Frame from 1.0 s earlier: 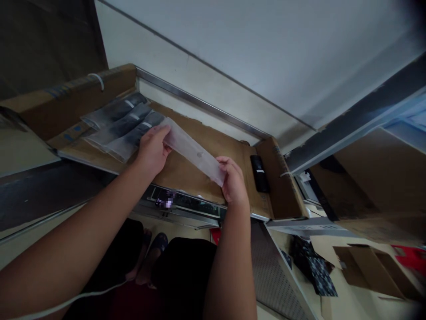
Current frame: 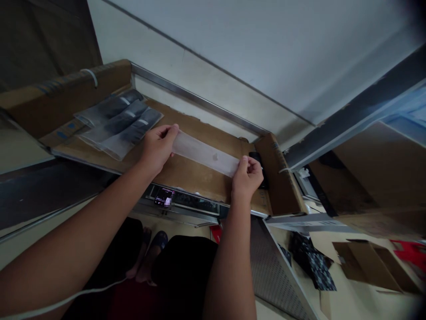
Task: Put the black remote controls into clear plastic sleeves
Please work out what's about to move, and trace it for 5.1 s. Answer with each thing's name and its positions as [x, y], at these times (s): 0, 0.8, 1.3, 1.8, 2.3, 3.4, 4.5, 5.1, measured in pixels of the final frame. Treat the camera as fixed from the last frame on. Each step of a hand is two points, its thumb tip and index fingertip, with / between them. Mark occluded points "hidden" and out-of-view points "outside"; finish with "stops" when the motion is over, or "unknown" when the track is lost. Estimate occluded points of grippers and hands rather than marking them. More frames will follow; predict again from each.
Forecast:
clear plastic sleeve: [206, 154] [206, 153] [221, 149] [224, 151] [225, 160] [236, 165] [244, 160] [242, 163]
right hand: [246, 156]/[243, 159] [246, 157]/[238, 166] [257, 158]/[253, 165] [240, 171]/[235, 166] [234, 171]/[230, 168] [248, 166]/[244, 166] [247, 171]/[246, 171] [252, 173]/[249, 175]

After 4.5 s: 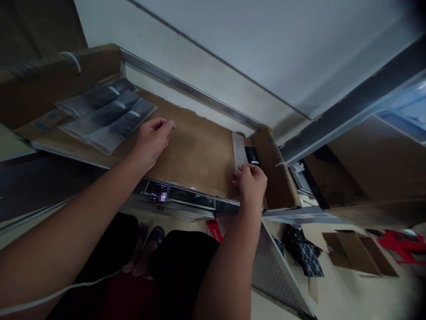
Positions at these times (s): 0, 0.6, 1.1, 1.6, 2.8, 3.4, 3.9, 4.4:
clear plastic sleeve: [240, 154] [239, 157] [230, 153] [195, 140] [195, 145] stops
clear plastic sleeve: [123, 125] [123, 125] [123, 125] [123, 125] [151, 124] [187, 143] [189, 150] [201, 159]
black remote control: [131, 117] [131, 117] [131, 117] [131, 117] [156, 114] [186, 135] [188, 143] [203, 159]
left hand: [173, 122]/[173, 129] [173, 123]/[174, 129] [173, 124]/[174, 129] [173, 124]/[175, 129] [160, 135]/[152, 118] [178, 108]/[180, 123] [163, 98]/[169, 125] [185, 110]/[193, 120]
right hand: [243, 166]/[242, 165] [248, 167]/[245, 169] [222, 161]/[220, 163] [182, 150]/[182, 151] [212, 148]/[207, 152] [186, 167]/[189, 162] [192, 174]/[192, 165] [189, 189]/[195, 182]

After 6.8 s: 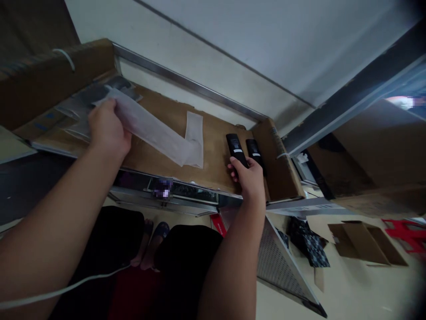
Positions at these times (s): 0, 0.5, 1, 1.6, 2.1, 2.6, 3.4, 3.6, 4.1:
clear plastic sleeve: [149, 127] [151, 135] [151, 137] [150, 137] [150, 136] [168, 136] [182, 157] [183, 155] [183, 141]
black remote control: [237, 153] [241, 153] [245, 153] [244, 154] [248, 154] [244, 155] stops
left hand: [113, 88]/[113, 102] [122, 90]/[117, 109] [124, 97]/[120, 108] [130, 98]/[122, 110] [126, 99]/[123, 110] [148, 100]/[145, 94] [171, 108]/[160, 129] [167, 106]/[156, 126] [154, 93]/[151, 120]

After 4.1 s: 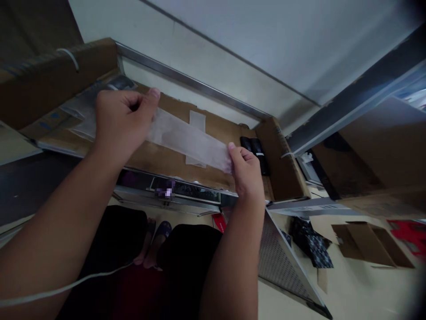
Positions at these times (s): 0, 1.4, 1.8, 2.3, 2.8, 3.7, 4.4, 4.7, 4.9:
clear plastic sleeve: [187, 140] [212, 128] [181, 130] [198, 130] [224, 133] [196, 133] [202, 135] stops
left hand: [159, 92]/[155, 119] [148, 96]/[153, 118] [150, 97]/[156, 119] [151, 100]/[156, 124] [187, 147]/[192, 143] [188, 154]/[191, 154] [192, 117]/[192, 118] [198, 107]/[192, 108] [206, 105]/[194, 105]
right hand: [228, 142]/[232, 161] [248, 140]/[246, 140] [215, 150]/[204, 149] [220, 152]/[213, 149] [251, 150]/[250, 141] [199, 158]/[194, 157] [191, 155]/[191, 160] stops

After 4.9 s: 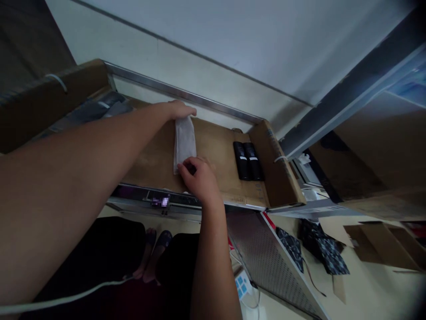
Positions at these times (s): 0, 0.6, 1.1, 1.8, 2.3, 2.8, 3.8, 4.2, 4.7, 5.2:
clear plastic sleeve: [116, 109] [116, 109] [90, 129] [114, 158] hidden hidden [186, 95] hidden hidden [132, 128]
black remote control: [119, 108] [119, 108] [107, 112] [133, 138] [132, 141] [151, 151] [216, 155] [220, 160] [211, 175] [227, 155]
left hand: [197, 114]/[185, 114] [197, 128]/[198, 127] [130, 123]/[110, 113] [151, 140]/[144, 137] [131, 99]/[140, 133] [115, 89]/[138, 134] [204, 60]/[211, 98] [192, 51]/[195, 74] [164, 53]/[158, 65] unknown
right hand: [179, 166]/[182, 169] [185, 160]/[184, 169] [213, 151]/[203, 161] [187, 152]/[185, 162] [156, 182]/[163, 176] [161, 191]/[170, 187] [203, 169]/[209, 169] [206, 169]/[213, 172] [202, 196]/[216, 198] [216, 166]/[226, 157]

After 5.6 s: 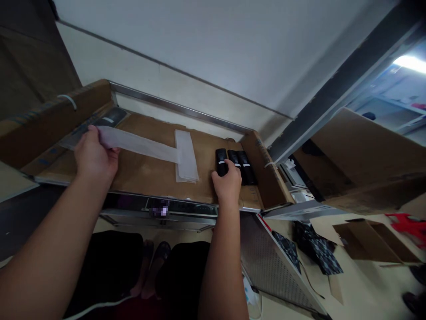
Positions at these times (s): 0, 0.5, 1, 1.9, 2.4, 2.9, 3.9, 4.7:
clear plastic sleeve: [138, 144] [141, 145] [143, 145] [167, 153] [163, 165] [176, 161] [206, 154] [200, 157]
left hand: [95, 125]/[101, 135] [98, 124]/[101, 138] [100, 123]/[103, 138] [146, 121]/[151, 129] [113, 105]/[124, 110] [138, 124]/[141, 134] [140, 135]/[143, 143] [142, 137]/[145, 144]
right hand: [217, 172]/[225, 159] [226, 172]/[228, 165] [226, 178]/[228, 170] [197, 164]/[199, 138] [200, 179]/[203, 191] [215, 166]/[214, 172] [217, 164]/[216, 163] [202, 177]/[207, 171]

